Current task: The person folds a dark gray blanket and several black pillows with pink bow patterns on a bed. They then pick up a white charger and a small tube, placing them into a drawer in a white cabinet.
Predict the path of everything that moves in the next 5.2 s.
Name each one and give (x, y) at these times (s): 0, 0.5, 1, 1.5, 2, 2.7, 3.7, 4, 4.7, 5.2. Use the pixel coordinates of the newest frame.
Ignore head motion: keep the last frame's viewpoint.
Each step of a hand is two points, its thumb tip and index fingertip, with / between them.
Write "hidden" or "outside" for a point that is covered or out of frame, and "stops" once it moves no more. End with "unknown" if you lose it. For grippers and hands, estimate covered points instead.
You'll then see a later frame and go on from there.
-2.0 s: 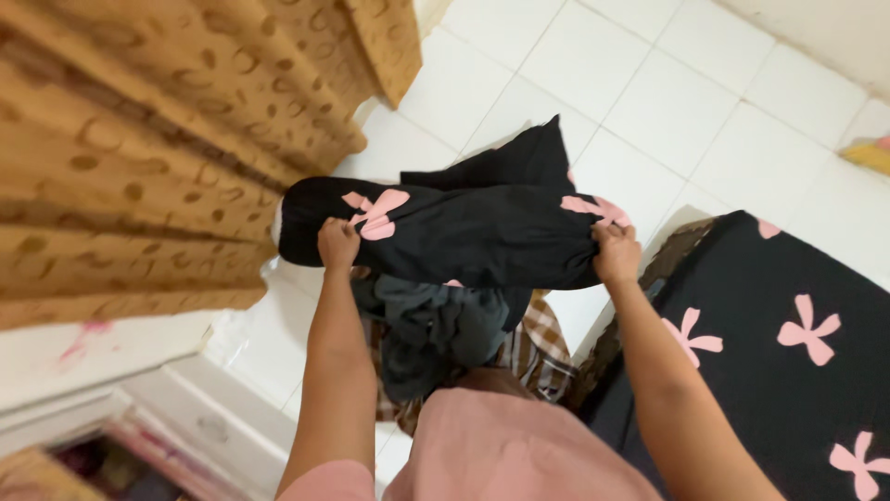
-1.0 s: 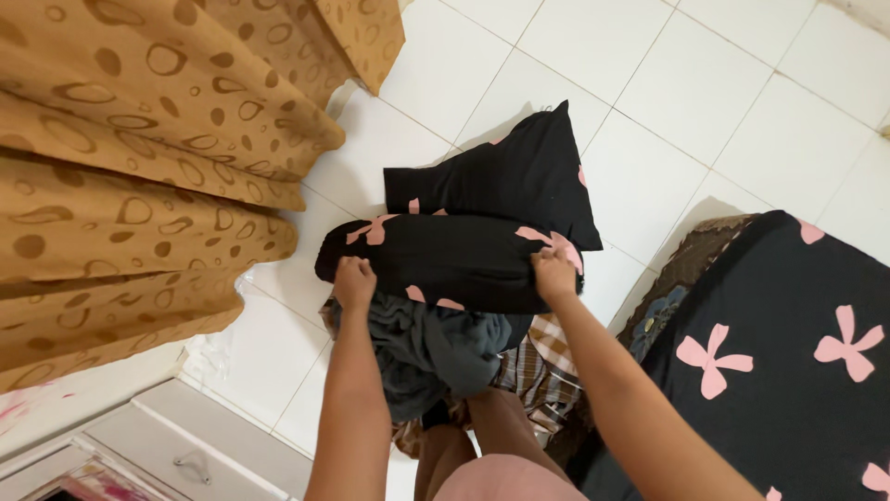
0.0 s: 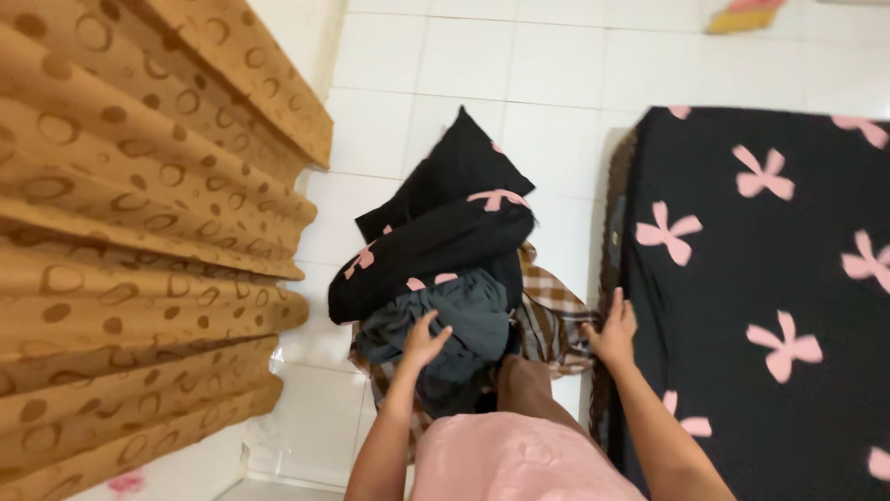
left hand: (449, 328)/(434, 309) (529, 365)/(513, 318) (654, 420)/(646, 363) outside/(796, 441) outside/(869, 488) outside outside outside outside outside
right hand: (581, 324)/(621, 283) (695, 423)/(780, 424) outside outside outside outside outside outside outside outside

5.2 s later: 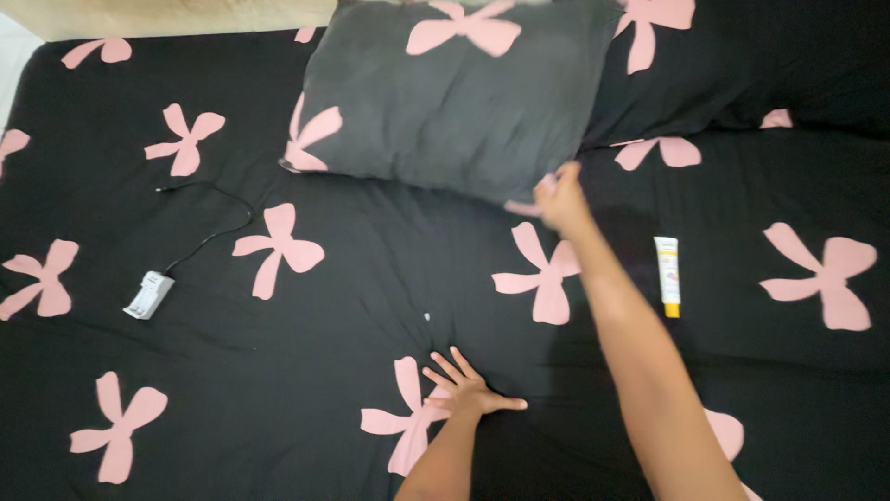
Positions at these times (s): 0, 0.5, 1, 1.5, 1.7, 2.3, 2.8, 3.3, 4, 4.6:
faded gray pillow with pink bows: (452, 100) (506, 300) outside (553, 435) stops
black pillow with pink bows: (751, 63) (751, 63) (751, 63) (751, 63) (751, 63) (751, 63) (679, 74) (673, 143) outside outside
left hand: (524, 410)/(447, 351) (520, 416)/(454, 359) outside/(417, 468) (500, 327)/(427, 288) (480, 318)/(405, 311) (494, 295)/(406, 293) (492, 295)/(405, 294) (493, 298)/(406, 294) (401, 308)/(453, 336) (633, 467)/(571, 368)
right hand: (540, 188)/(560, 172) (616, 443)/(629, 419) outside outside outside/(822, 490) (603, 136)/(615, 150) (586, 139)/(584, 142) (634, 236)/(635, 254) outside outside

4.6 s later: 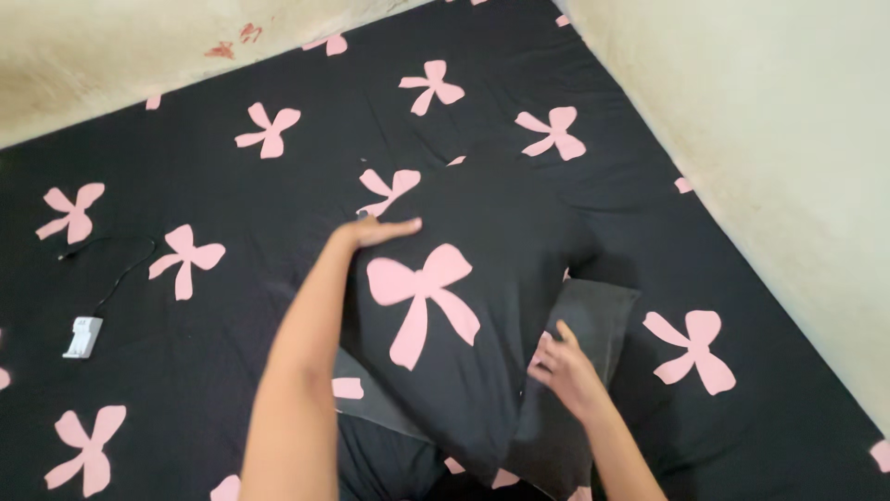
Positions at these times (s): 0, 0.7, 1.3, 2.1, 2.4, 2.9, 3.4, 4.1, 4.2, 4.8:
black pillow with pink bows: (466, 306) (487, 315) outside hidden hidden hidden hidden hidden hidden outside
left hand: (419, 227)/(395, 213) (446, 354)/(374, 315) outside unknown
right hand: (546, 338)/(554, 321) (544, 322)/(547, 319) outside outside unknown

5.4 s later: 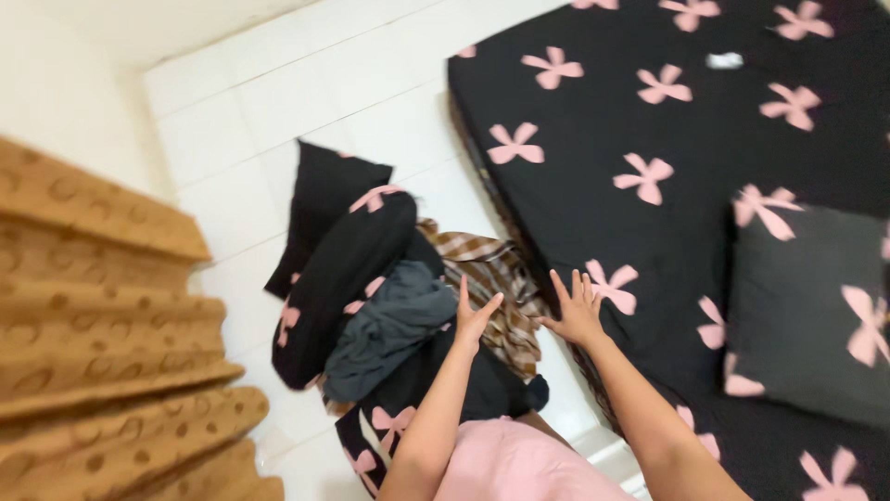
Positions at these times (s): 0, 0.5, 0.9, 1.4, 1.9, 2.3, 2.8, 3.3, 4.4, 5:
faded gray pillow with pink bows: (814, 306) (814, 306) (814, 306) (814, 306) (814, 306) (814, 306) (819, 301) (800, 278) (498, 259) (378, 275)
left hand: (501, 298)/(463, 276) (657, 319)/(620, 271) (684, 333)/(658, 287) (713, 347)/(682, 308) (774, 317)/(747, 284) (779, 325)/(754, 296) (766, 290)/(729, 272) (813, 216)/(779, 245) (425, 290)/(436, 288) (354, 362)/(358, 351)
right hand: (540, 323)/(553, 272) (681, 356)/(743, 325) (716, 385)/(794, 384) (751, 401)/(829, 418) (798, 379)/(868, 402) (791, 376)/(809, 419) (813, 344)/(799, 349) (864, 312)/(836, 304) (596, 261)/(576, 254) (462, 237)/(442, 229)

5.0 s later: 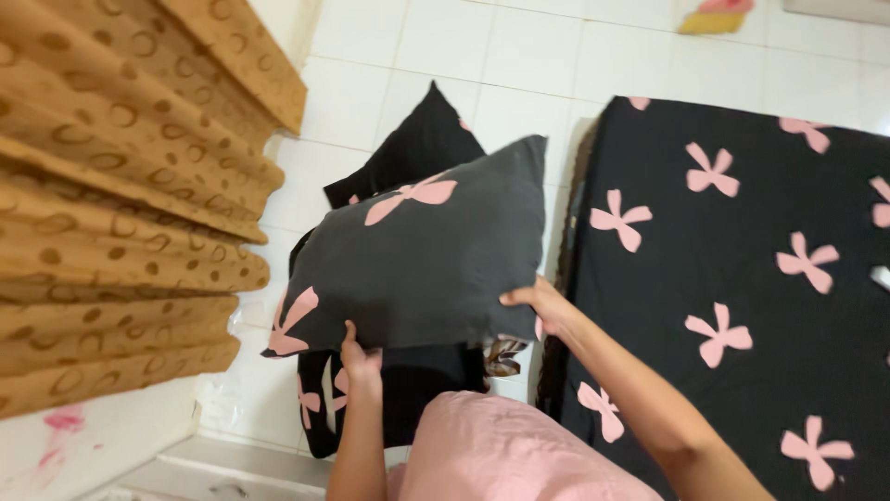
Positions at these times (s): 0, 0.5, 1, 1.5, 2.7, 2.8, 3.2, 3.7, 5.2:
faded gray pillow with pink bows: (417, 257) (370, 260) (376, 267) (378, 252) (378, 252) (378, 252) (378, 252) hidden hidden
left hand: (347, 320)/(356, 312) (338, 337)/(344, 326) (397, 291)/(381, 296) (395, 280)/(376, 285) (574, 116)/(548, 83) (579, 98)/(551, 61) outside outside outside
right hand: (507, 300)/(496, 274) (419, 268)/(412, 254) (439, 290)/(431, 261) (460, 285)/(461, 243) (730, 149)/(790, 110) (737, 119)/(797, 76) outside outside outside

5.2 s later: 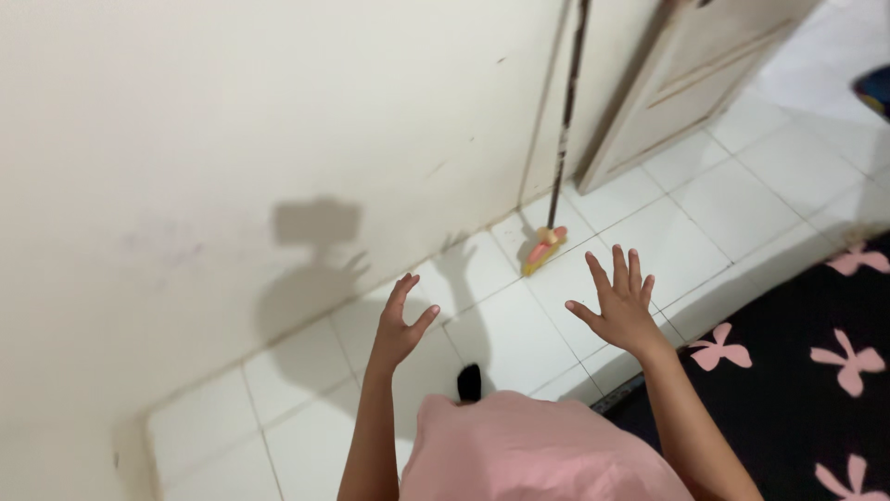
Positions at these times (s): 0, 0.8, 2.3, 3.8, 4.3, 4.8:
left hand: (436, 310)/(417, 277) (618, 186)/(623, 160) outside outside outside outside
right hand: (568, 306)/(590, 256) (732, 257)/(780, 240) outside outside outside outside

